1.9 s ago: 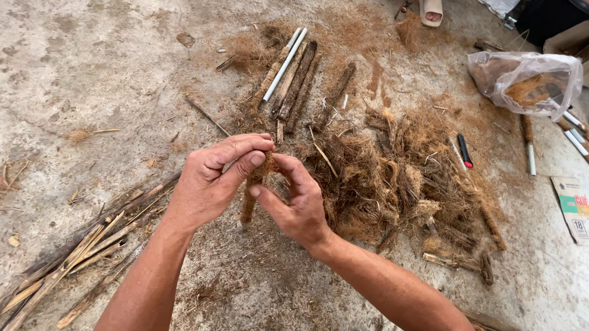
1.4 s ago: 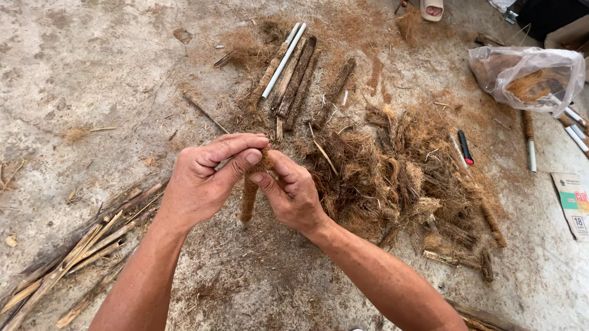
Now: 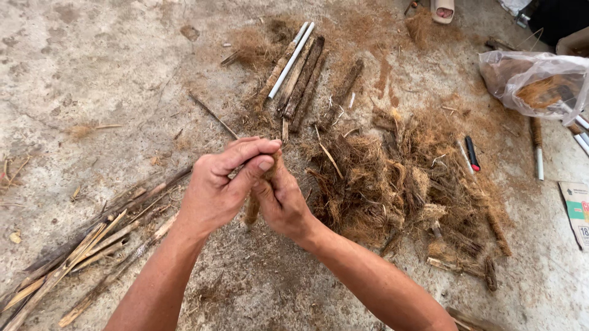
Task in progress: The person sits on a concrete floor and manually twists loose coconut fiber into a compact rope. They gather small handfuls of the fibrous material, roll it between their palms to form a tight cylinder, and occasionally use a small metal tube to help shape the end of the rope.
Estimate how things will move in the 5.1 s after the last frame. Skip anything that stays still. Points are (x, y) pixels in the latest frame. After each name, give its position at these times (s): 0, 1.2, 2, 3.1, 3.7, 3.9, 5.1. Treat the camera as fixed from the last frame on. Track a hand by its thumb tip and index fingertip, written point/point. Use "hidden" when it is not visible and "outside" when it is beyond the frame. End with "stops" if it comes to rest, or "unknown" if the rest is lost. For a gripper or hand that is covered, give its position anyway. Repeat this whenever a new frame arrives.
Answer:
coconut fiber-wrapped pole: (254, 199) (286, 180) (287, 173) (295, 164) (285, 167) (278, 164) (258, 192)
left hand: (266, 165)/(273, 148) (277, 193)/(281, 180) (278, 188)/(281, 175) (279, 186)/(283, 173) (267, 176)/(250, 130) (288, 170)/(275, 134) (279, 196)/(279, 180)
right hand: (253, 180)/(249, 151) (284, 193)/(287, 174) (287, 187)/(292, 171) (287, 180)/(281, 155) (275, 176)/(273, 155) (267, 179)/(261, 160) (274, 197)/(264, 182)

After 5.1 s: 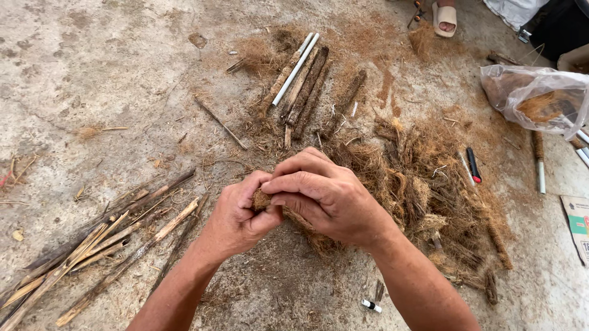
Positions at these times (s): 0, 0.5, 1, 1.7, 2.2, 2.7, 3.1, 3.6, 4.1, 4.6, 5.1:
coconut fiber-wrapped pole: (261, 200) (269, 206) (270, 202) (283, 203) (292, 207) (286, 210) (285, 208) (265, 212) (268, 211) (260, 191) (265, 189)
left hand: (281, 205)/(281, 188) (289, 215)/(294, 192) (288, 207)/(288, 198) (285, 210)/(293, 198) (293, 216)/(300, 193) (289, 222)/(299, 205) (281, 219)/(300, 201) (227, 176)/(234, 138) (256, 217)/(264, 166) (258, 196)/(258, 146) (264, 200)/(267, 156)
right hand: (276, 205)/(267, 190) (284, 212)/(279, 200) (285, 208)/(281, 200) (307, 224)/(293, 210) (321, 194)/(305, 186) (302, 223)/(279, 204) (297, 225)/(275, 203) (283, 217)/(269, 193) (260, 224)/(264, 191) (258, 208)/(259, 174) (273, 210)/(271, 173)

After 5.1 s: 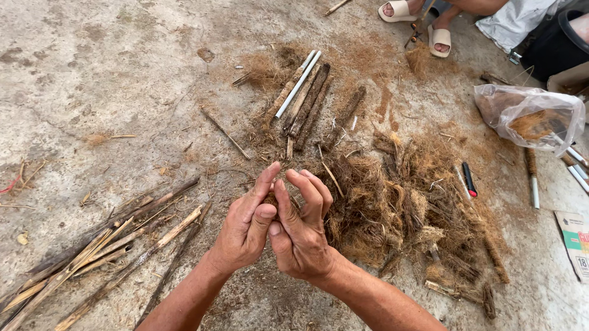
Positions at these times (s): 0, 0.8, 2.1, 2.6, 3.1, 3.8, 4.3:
coconut fiber-wrapped pole: (271, 199) (276, 208) (269, 201) (266, 205) (269, 202) (273, 205) (236, 200)
left hand: (270, 209)/(273, 167) (282, 215)/(271, 166) (257, 205)/(264, 165) (258, 208)/(263, 167) (264, 209)/(274, 172) (264, 208)/(283, 189) (227, 180)/(235, 168)
right hand: (277, 219)/(277, 183) (287, 225)/(271, 205) (270, 211)/(267, 176) (270, 216)/(272, 185) (269, 218)/(272, 202) (274, 225)/(288, 198) (297, 206)/(294, 203)

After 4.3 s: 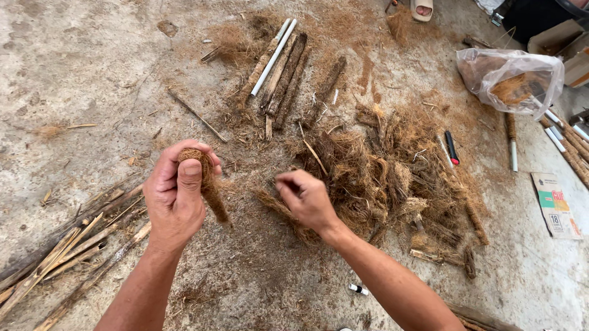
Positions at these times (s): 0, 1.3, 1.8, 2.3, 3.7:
coconut fiber-wrapped pole: (208, 186) (205, 166) (216, 168) (225, 192) (211, 185)
thin pale wood sliver: (316, 157) hidden hidden (320, 143) hidden
left hand: (194, 165)/(205, 151) (186, 174)/(194, 162) (192, 165)/(190, 151) (212, 183)/(211, 166) (189, 195)/(205, 187)
right hand: (280, 187)/(276, 184) (293, 148)/(293, 144) (319, 138)/(317, 134) (311, 189)/(305, 171) (246, 151)/(229, 152)

